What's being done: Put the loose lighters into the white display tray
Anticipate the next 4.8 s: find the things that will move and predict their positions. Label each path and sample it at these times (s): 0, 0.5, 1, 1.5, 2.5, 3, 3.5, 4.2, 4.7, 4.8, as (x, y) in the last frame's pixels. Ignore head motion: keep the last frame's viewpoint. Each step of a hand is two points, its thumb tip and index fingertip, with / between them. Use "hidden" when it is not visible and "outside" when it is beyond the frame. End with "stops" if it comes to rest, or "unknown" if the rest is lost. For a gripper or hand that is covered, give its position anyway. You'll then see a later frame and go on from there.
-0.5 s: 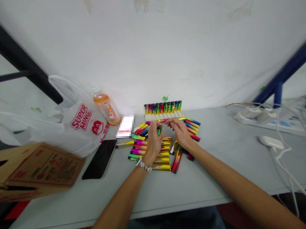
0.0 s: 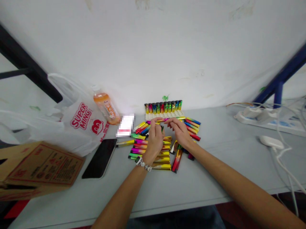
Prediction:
green and gold lighter: (158, 128) (162, 130) (179, 107) (178, 105) (176, 107) stops
magenta and gold lighter: hidden hidden (174, 118) (174, 118) (175, 122) (163, 125) (160, 130) (155, 130) stops
right hand: (171, 123)/(165, 124) (161, 130)/(160, 126) (180, 109)/(180, 106) (179, 105)/(177, 104) (176, 126)/(173, 122) (163, 129)/(164, 129) (163, 131)/(160, 127) (167, 132)/(165, 129) stops

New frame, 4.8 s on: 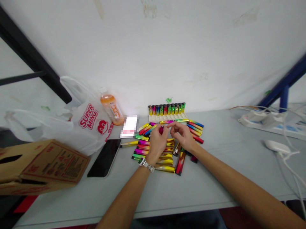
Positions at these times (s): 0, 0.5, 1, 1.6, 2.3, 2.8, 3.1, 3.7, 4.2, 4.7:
magenta and gold lighter: (161, 130) (168, 128) (166, 116) (165, 112) stops
magenta and gold lighter: (166, 122) (166, 122) (166, 122) (166, 122) (166, 122) (165, 122) (168, 125) (172, 127) (162, 129) (165, 132)
left hand: (166, 127)/(167, 130) (166, 125)/(168, 123) (165, 125)/(162, 119) (167, 128)/(165, 126) (167, 130)/(166, 131) (161, 131)/(164, 130) (162, 130)/(164, 130) (171, 136)/(175, 127) (169, 126)/(167, 129) (171, 128)/(166, 139)
right hand: (172, 134)/(168, 130) (165, 128)/(168, 130) (167, 111)/(168, 110) (168, 110)/(164, 110) (165, 108)/(164, 109) (168, 123)/(166, 120) (167, 128)/(169, 126) (171, 131)/(172, 131) (177, 125)/(176, 131) (172, 129)/(175, 136)

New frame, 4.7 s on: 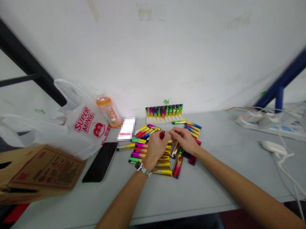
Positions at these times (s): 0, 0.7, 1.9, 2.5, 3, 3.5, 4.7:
magenta and gold lighter: (162, 135) (162, 135) hidden (159, 121) (158, 113) stops
left hand: (168, 131)/(163, 142) (171, 130)/(164, 142) (164, 130)/(167, 137) (157, 127)/(157, 121) (165, 139)/(162, 138) (165, 143)/(162, 141) (168, 133)/(169, 129)
right hand: (169, 132)/(172, 139) (171, 130)/(174, 141) (167, 130)/(170, 134) (159, 120)/(161, 119) (158, 113)/(156, 111) (160, 114)/(157, 109) (169, 126)/(174, 138)

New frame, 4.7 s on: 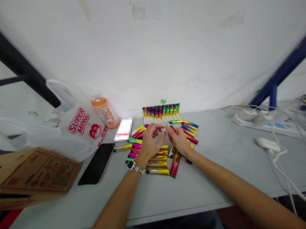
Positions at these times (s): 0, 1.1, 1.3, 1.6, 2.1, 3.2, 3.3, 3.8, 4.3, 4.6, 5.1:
red and gold lighter: (173, 129) (174, 130) (173, 130) (171, 128) (170, 116) (164, 112) stops
green and gold lighter: (176, 122) (176, 122) (176, 122) (176, 122) (176, 122) (176, 122) (176, 122) (175, 122) (166, 125) (167, 122) (169, 130)
left hand: (164, 133)/(165, 129) (164, 133)/(165, 133) (165, 133)/(165, 133) (164, 133)/(165, 133) (165, 134)/(165, 136) (167, 135)/(166, 139) (167, 136)/(166, 139) (168, 136)/(166, 139) (163, 132)/(163, 135) (156, 126)/(157, 130) (160, 129)/(161, 134)
right hand: (165, 126)/(170, 138) (166, 127)/(169, 137) (168, 128)/(170, 138) (166, 126)/(167, 133) (168, 117)/(168, 113) (164, 111)/(163, 110) (165, 111)/(164, 110) (175, 124)/(172, 117) (165, 128)/(166, 126) (164, 121)/(164, 127) (169, 122)/(169, 136)

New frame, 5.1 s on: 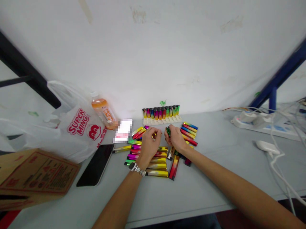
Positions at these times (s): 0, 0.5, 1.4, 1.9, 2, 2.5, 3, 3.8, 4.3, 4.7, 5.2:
green and gold lighter: (168, 132) (168, 129) (166, 129) (171, 130) (171, 130) (172, 119) (169, 112) stops
blue and gold lighter: (184, 151) (184, 151) (184, 151) (184, 151) (184, 151) (184, 151) (184, 151) (184, 151) (181, 147) (181, 145) (182, 141)
green and gold lighter: (179, 149) (179, 149) (179, 149) (179, 149) (179, 149) (179, 149) (179, 149) (179, 149) (175, 141) (174, 137) (173, 134)
silver and gold lighter: (171, 153) (171, 153) (171, 153) (171, 153) (171, 153) (171, 153) (171, 153) (171, 153) (171, 143) (169, 137) (169, 129)
red and gold lighter: (174, 167) (174, 167) (174, 167) (174, 167) (174, 167) (174, 167) (174, 167) (174, 167) (174, 167) (174, 167) (178, 150)
magenta and gold lighter: (188, 162) (188, 162) (188, 162) (188, 162) (188, 162) (188, 162) (188, 162) (188, 162) (188, 162) (188, 162) (188, 156)
silver and gold lighter: (157, 173) (157, 173) (157, 173) (157, 173) (157, 173) (157, 173) (157, 173) (157, 173) (157, 173) (164, 174) (170, 149)
left hand: (160, 131)/(160, 136) (160, 131)/(160, 136) (159, 130)/(160, 136) (160, 131)/(160, 136) (160, 131)/(160, 136) (162, 136)/(163, 138) (167, 140)/(167, 142) (164, 137)/(166, 140) (160, 133)/(163, 136) (171, 154)/(167, 140) (178, 146)/(173, 134)
right hand: (168, 124)/(168, 138) (164, 124)/(166, 131) (162, 126)/(162, 130) (166, 128)/(168, 135) (166, 128)/(168, 135) (166, 120)/(167, 119) (167, 112)/(168, 111) (170, 136)/(170, 132) (164, 136)/(169, 134) (171, 131)/(173, 126) (177, 133)/(178, 129)

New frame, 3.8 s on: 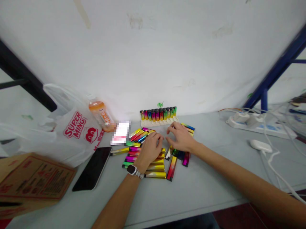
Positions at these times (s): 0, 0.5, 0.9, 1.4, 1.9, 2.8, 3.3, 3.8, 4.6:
blue and gold lighter: (181, 155) (178, 148) (177, 146) (179, 141) (180, 137) (175, 123) (175, 128) stops
green and gold lighter: (175, 152) (172, 142) (171, 138) (172, 135) (167, 133) stops
silver and gold lighter: (169, 153) (168, 144) (166, 138) (166, 130) stops
red and gold lighter: (172, 168) (172, 168) (172, 168) (175, 151) (174, 153) stops
magenta and gold lighter: (186, 159) (186, 159) (186, 159) (181, 155) stops
silver and gold lighter: (155, 174) (155, 174) (162, 175) (167, 150) (168, 152) (165, 151) stops
left hand: (162, 138)/(163, 141) (158, 134)/(160, 137) (168, 155)/(164, 141) (175, 147)/(170, 135) (165, 137)/(166, 136) (161, 134)/(162, 136) (163, 135)/(164, 139) stops
right hand: (168, 137)/(167, 133) (162, 137)/(166, 135) (168, 132)/(170, 128) (174, 134)/(176, 130) (177, 139)/(173, 133) (171, 121)/(170, 127) (174, 120)/(176, 137) stops

